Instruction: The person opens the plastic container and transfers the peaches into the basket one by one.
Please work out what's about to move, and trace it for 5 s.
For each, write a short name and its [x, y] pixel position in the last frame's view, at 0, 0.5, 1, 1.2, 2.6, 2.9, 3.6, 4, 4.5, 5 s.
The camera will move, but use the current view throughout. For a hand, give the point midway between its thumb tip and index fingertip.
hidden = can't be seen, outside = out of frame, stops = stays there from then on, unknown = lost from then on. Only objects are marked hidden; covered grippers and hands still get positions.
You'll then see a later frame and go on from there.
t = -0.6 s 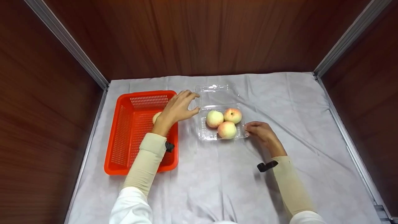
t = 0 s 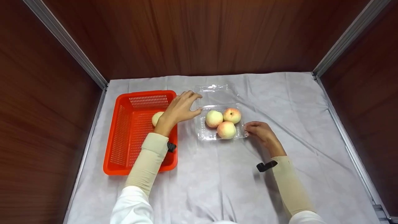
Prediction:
left hand: [205, 101] [208, 103] [211, 104] [212, 105] [220, 109] [221, 111] [223, 115] stops

